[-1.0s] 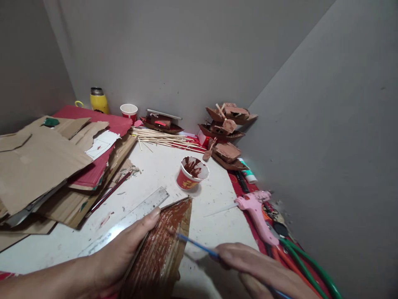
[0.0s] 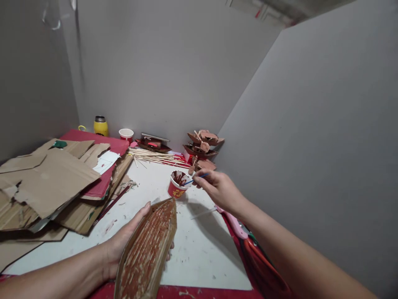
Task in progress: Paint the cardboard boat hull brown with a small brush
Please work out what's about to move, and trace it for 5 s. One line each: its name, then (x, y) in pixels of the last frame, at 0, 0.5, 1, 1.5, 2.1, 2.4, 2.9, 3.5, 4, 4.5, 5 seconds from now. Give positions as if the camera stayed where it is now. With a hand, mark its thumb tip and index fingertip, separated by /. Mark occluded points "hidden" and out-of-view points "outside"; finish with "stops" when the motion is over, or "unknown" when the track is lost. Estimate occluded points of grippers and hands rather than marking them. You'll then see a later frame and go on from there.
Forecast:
cardboard boat hull: (147, 252) (147, 250) (149, 264) (156, 269) (158, 271) (158, 269) (157, 280) (156, 274) (154, 274) (151, 267) (148, 253)
small blue paintbrush: (194, 180) (212, 175) (215, 239) (222, 264) (217, 284) (217, 271) (217, 254) (213, 260) (216, 259) (230, 239) (198, 177)
left hand: (151, 203)/(171, 237) (151, 203)/(170, 238) (153, 209)/(169, 221) (153, 218)/(167, 217) (155, 221)/(165, 221) (159, 223)/(170, 227) (160, 225)/(170, 221) (154, 224)/(162, 219) (156, 217)/(165, 213) (155, 210)/(168, 218) (150, 205)/(168, 219)
right hand: (193, 177)/(193, 182) (219, 170)/(217, 175) (233, 233)/(223, 235) (230, 271)/(218, 261) (225, 285)/(211, 284) unknown

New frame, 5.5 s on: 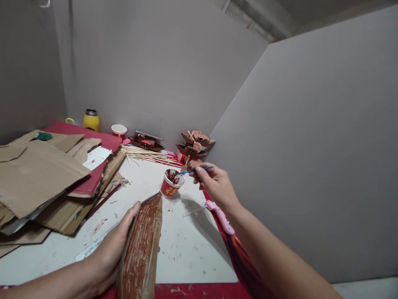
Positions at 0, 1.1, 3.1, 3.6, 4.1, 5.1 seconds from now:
small blue paintbrush: (192, 170) (213, 223) (215, 235) (208, 245) (204, 255) (198, 263)
left hand: (145, 204)/(159, 216) (147, 208)/(153, 208) unknown
right hand: (192, 166)/(191, 171) (222, 224)/(216, 222) (218, 239)/(213, 234) (214, 252)/(206, 246) (211, 257)/(201, 254) (207, 260)/(201, 254)

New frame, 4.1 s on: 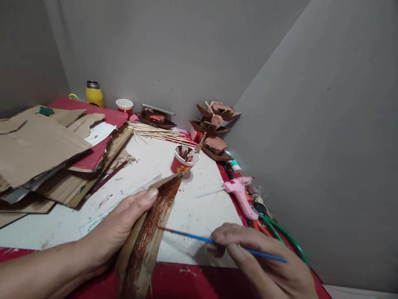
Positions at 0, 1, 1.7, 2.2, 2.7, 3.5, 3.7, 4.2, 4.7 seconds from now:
cardboard boat hull: (146, 237) (145, 234) (143, 240) (138, 224) (133, 230) (135, 227) (136, 235) (140, 249) (140, 246)
small blue paintbrush: (221, 243) (212, 250) (219, 240) (240, 157) (197, 151) (228, 215) (231, 229) (218, 223) (217, 241)
left hand: (156, 190)/(170, 195) (153, 193)/(166, 197) (155, 191)/(167, 195) (144, 182)/(158, 193) (134, 184)/(153, 196) (139, 187)/(157, 189) (143, 190)/(157, 186) (147, 196)/(163, 192) (150, 197)/(165, 201)
right hand: (230, 246)/(217, 242) (223, 247)/(216, 241) (224, 240)/(217, 244) (244, 151)/(234, 159) (194, 141)/(193, 141) (261, 215)/(239, 208) (258, 225)/(236, 223) (226, 219)/(215, 223) (219, 248)/(211, 245)

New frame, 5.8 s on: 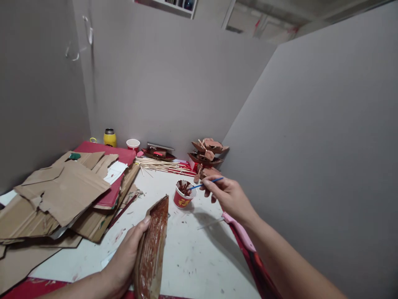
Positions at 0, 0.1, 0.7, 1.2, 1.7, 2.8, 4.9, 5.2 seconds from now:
cardboard boat hull: (152, 249) (152, 247) (154, 255) (155, 262) (157, 263) (158, 256) (155, 256) (154, 254)
small blue paintbrush: (204, 184) (210, 184) (219, 187) (215, 246) (205, 258) hidden (204, 295) (203, 277)
right hand: (203, 179)/(201, 186) (210, 179)/(207, 185) (221, 183)/(218, 188) (225, 238)/(218, 244) (211, 257)/(203, 264) unknown

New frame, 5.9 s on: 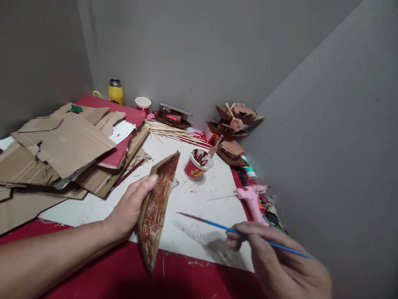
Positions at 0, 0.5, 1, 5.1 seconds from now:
small blue paintbrush: (240, 233) (230, 158) (230, 156) (220, 250)
right hand: (249, 235)/(239, 230) (229, 154)/(229, 159) (230, 149)/(229, 154) (231, 256)/(222, 250)

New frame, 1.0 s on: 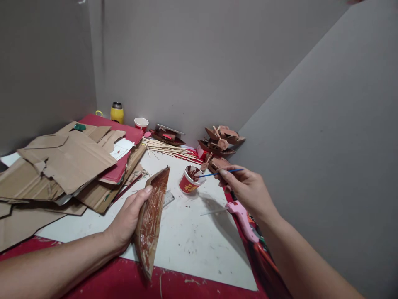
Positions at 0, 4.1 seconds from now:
small blue paintbrush: (219, 174) (214, 261)
left hand: (152, 187)/(160, 199) (159, 192)/(168, 188)
right hand: (219, 168)/(219, 172) (224, 266)/(216, 260)

